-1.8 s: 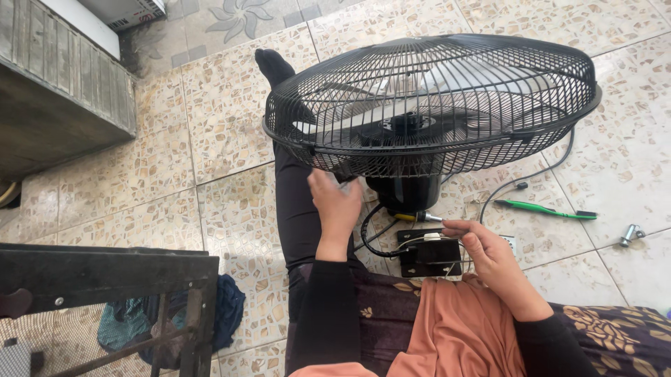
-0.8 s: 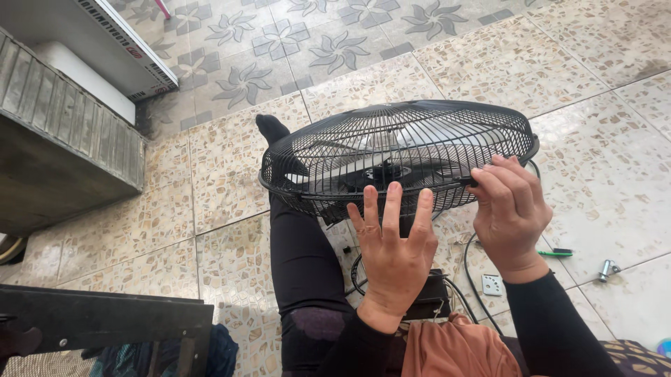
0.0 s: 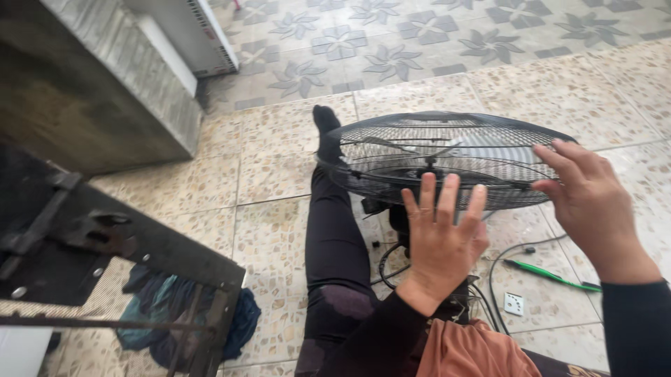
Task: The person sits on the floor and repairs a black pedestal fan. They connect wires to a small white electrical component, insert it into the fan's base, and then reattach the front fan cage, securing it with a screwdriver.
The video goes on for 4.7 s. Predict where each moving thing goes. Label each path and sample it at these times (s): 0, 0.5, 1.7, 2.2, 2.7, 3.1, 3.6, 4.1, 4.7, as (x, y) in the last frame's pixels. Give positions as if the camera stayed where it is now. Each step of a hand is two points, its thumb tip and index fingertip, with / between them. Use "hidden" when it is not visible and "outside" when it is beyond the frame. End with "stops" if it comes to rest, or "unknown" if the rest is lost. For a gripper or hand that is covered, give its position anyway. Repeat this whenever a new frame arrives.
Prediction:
black electric fan: (440, 176) (433, 178) (456, 184) (454, 176) (491, 186) (500, 189) (505, 190) (504, 197) (509, 191)
left hand: (479, 219)/(483, 188) (388, 198)/(358, 170) (444, 195)/(426, 176) (486, 213)/(455, 183) (550, 276)/(548, 247) (439, 171)/(441, 141) (469, 192)/(437, 157) (473, 180)/(436, 151) (433, 141)/(415, 130)
right hand: (536, 181)/(539, 149) (448, 188)/(461, 149) (464, 180)/(476, 144) (512, 180)/(511, 145) (428, 163)/(443, 137) (463, 161)/(473, 151) (442, 161)/(465, 155) (520, 153)/(527, 137) (593, 254)/(619, 240)

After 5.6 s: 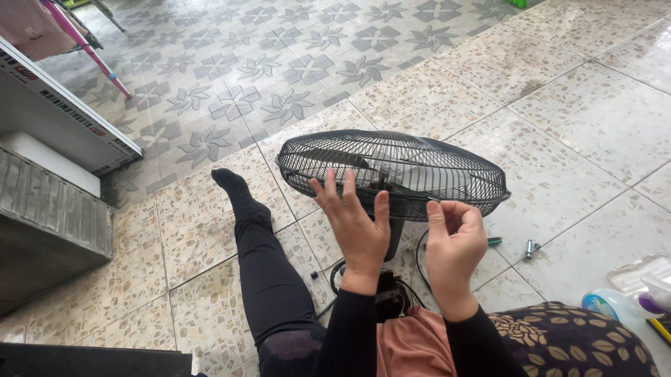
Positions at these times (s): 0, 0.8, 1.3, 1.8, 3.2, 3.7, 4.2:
black electric fan: (388, 191) (344, 189) (334, 188) (329, 188) (319, 195) (314, 200) (317, 204)
left hand: (386, 195)/(351, 173) (365, 195)/(334, 168) (336, 207)/(306, 184) (327, 213)/(295, 189) (350, 217)/(330, 205) (352, 220)/(327, 208) (346, 225)/(328, 212)
right hand: (432, 203)/(439, 208) (419, 176)/(417, 175) (378, 180)/(382, 188) (345, 188)/(370, 193) (343, 207)/(361, 200) (336, 202)/(363, 198) (362, 211)/(364, 192)

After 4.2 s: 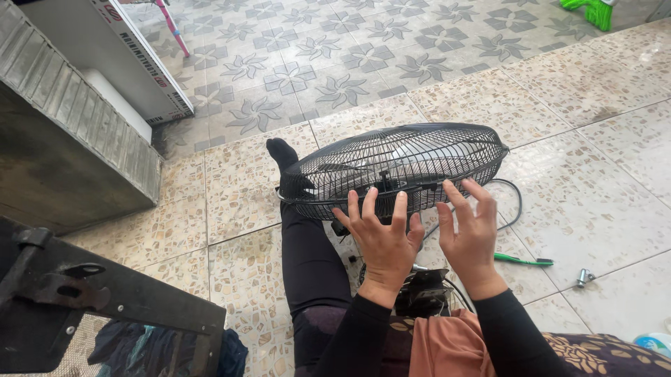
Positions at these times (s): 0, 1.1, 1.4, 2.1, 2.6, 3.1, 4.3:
left hand: (416, 213)/(404, 195) (400, 195)/(392, 194) (390, 196)/(380, 193) (395, 198)/(373, 193) (400, 193)/(373, 194) (398, 215)/(394, 189) (375, 208)/(332, 196)
right hand: (438, 202)/(446, 182) (417, 185)/(442, 198) (419, 189)/(434, 199) (413, 199)/(423, 179) (414, 187)/(427, 176) (418, 201)/(426, 189) (481, 153)/(483, 166)

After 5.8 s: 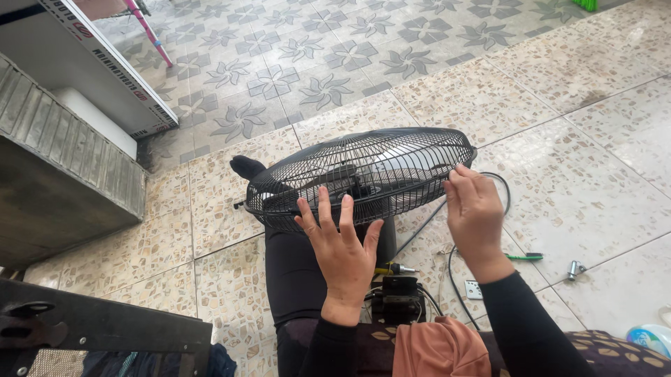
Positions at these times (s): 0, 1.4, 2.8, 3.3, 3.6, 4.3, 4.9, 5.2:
black electric fan: (361, 194) (364, 190) (439, 227) (445, 221) (437, 215) (430, 221) (416, 208) (398, 203)
left hand: (384, 221)/(349, 199) (357, 220)/(315, 203) (388, 204)/(381, 196) (408, 224)/(385, 200) (436, 248)/(421, 220) (439, 233)/(419, 223) (377, 200)/(367, 205) (329, 197)/(325, 204)
right hand: (445, 182)/(451, 175) (424, 206)/(440, 147) (442, 246)/(449, 196) (448, 235)/(437, 202) (445, 228)/(444, 218) (441, 224)/(446, 214) (527, 256)/(532, 205) (489, 216)/(501, 203)

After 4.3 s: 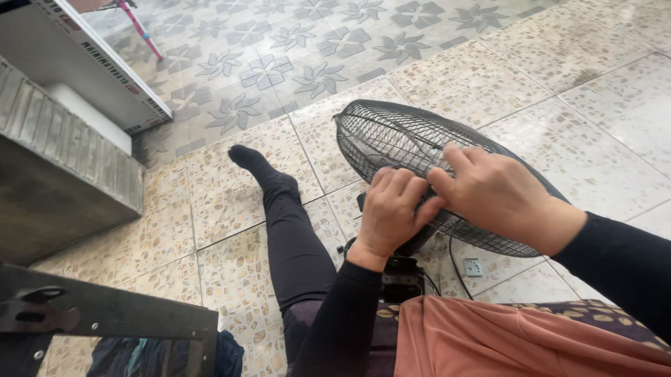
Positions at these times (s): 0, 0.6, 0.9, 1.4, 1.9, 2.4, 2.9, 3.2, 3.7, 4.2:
black electric fan: (435, 186) (420, 178) (403, 174) (403, 172) (404, 176) (391, 174) (386, 180) (392, 179) (394, 170) (399, 170)
left hand: (444, 197)/(424, 189) (383, 170)/(373, 176) (336, 170)/(332, 177) (325, 172)/(325, 176) (341, 169)/(321, 176) (312, 173)/(303, 175) (166, 245)/(193, 224) (357, 198)/(348, 197) (424, 198)/(401, 161) (435, 196)/(401, 182)
right hand: (445, 189)/(450, 178) (527, 219)/(532, 171) (490, 184)/(502, 170) (452, 189)/(457, 181) (440, 192)/(446, 184) (519, 179)/(530, 159) (511, 180)/(517, 165) (491, 206)/(501, 195) (450, 207)/(458, 199) (460, 216)/(454, 210)

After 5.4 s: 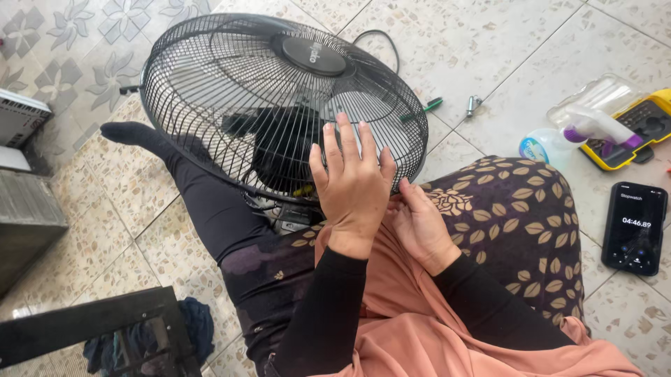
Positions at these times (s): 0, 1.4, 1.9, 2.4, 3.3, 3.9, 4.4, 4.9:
black electric fan: (285, 120) (288, 120) (270, 107) (260, 102) (243, 124) (238, 128) (243, 129) (236, 135)
left hand: (381, 146)/(357, 125) (327, 131)/(318, 109) (246, 85)/(244, 77) (194, 133)/(153, 143) (318, 157)/(249, 166) (331, 167)/(263, 168) (307, 181)/(268, 182) (234, 180)/(187, 173)
right hand: (408, 180)/(401, 190) (373, 215)/(365, 205) (412, 126)/(397, 121) (406, 120)/(408, 111) (311, 136)/(304, 92) (293, 175)/(288, 162) (316, 162)/(318, 141) (324, 185)/(315, 162)

